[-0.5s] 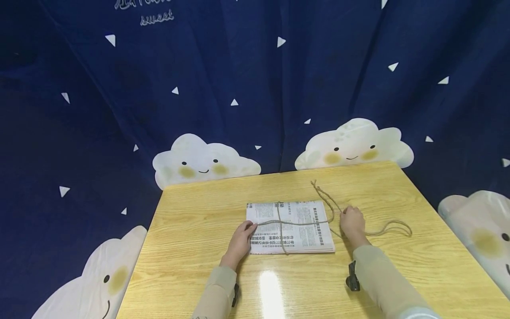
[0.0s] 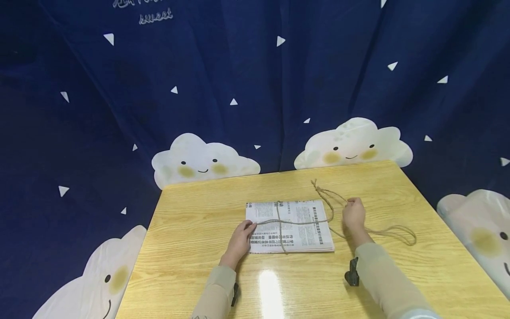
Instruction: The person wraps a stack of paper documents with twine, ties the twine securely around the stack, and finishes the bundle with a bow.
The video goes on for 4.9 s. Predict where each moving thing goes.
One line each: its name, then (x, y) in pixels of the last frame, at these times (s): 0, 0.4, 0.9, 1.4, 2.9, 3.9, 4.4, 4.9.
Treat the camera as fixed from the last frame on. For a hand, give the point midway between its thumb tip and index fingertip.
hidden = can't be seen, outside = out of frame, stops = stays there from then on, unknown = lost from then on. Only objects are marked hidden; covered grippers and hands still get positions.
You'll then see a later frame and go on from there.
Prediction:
length of brown twine: (299, 223) (299, 223) (298, 223) (296, 223) (287, 221) (297, 223) (301, 223) (303, 222)
right hand: (351, 202) (335, 186) (301, 189) (294, 193) (281, 205) (271, 228) (277, 224) (284, 222)

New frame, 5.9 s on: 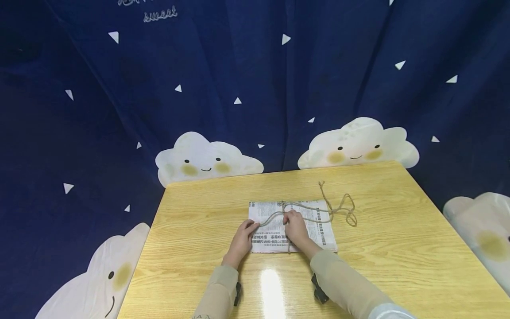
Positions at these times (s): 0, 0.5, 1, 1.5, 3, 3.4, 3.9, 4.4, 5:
length of brown twine: (307, 220) (288, 219) (287, 220) (285, 219) (290, 225) (290, 228) stops
right hand: (290, 226) (288, 223) (289, 223) (284, 224) (315, 250) (325, 257) (326, 253) (333, 206) (333, 215)

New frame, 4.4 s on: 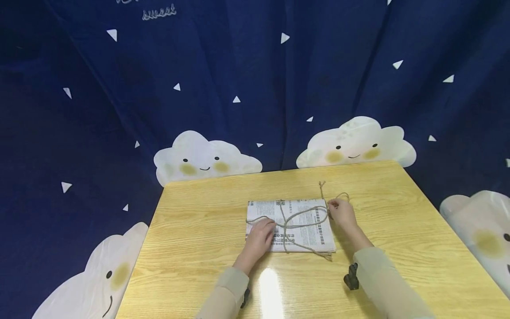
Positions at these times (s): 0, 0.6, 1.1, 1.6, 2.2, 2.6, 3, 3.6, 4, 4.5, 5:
length of brown twine: (286, 227) (285, 227) (286, 220) (292, 220) (289, 222) (288, 222) (288, 222) (288, 217) stops
left hand: (277, 228) (297, 243) (297, 246) (306, 256) (302, 256) (301, 254) (298, 253) (276, 241) (267, 229) (265, 223) (265, 218)
right hand: (331, 205) (331, 214) (329, 193) (332, 188) (319, 200) (311, 206) (312, 209) (326, 227) (318, 238) (314, 242) (322, 223)

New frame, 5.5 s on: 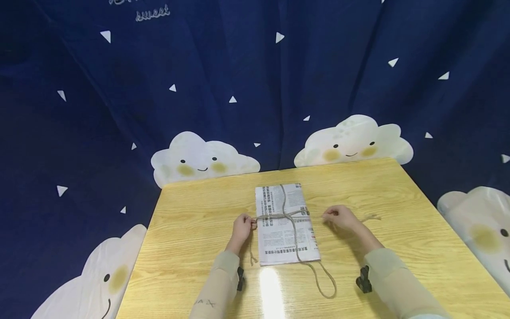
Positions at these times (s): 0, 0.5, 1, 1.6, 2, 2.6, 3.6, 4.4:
left hand: (254, 219) (236, 220) (248, 216) (265, 221) (265, 221) (249, 217) (269, 224) (265, 224)
right hand: (326, 216) (338, 215) (328, 216) (308, 220) (309, 218) (318, 219) (304, 225) (314, 220)

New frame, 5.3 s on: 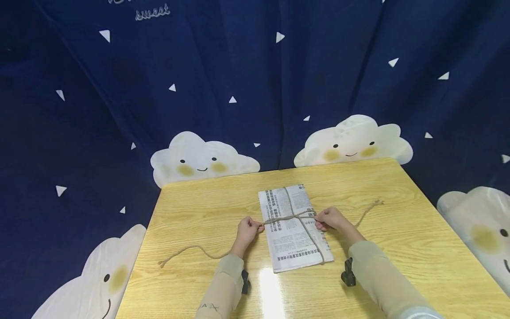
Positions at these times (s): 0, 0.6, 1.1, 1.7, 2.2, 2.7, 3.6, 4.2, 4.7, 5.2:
stack of folded newspapers: (292, 227) (293, 226) (292, 226) (294, 225) (294, 226) (294, 226) (298, 228) (301, 230) stops
length of brown twine: (296, 216) (296, 216) (296, 216) (300, 216) (301, 217) (301, 217) (304, 218) stops
left hand: (259, 224) (269, 224) (274, 225) (273, 222) (271, 222) (271, 222) (274, 224) stops
right hand: (317, 219) (317, 220) (319, 219) (323, 220) (323, 221) (325, 219) (339, 213) unknown

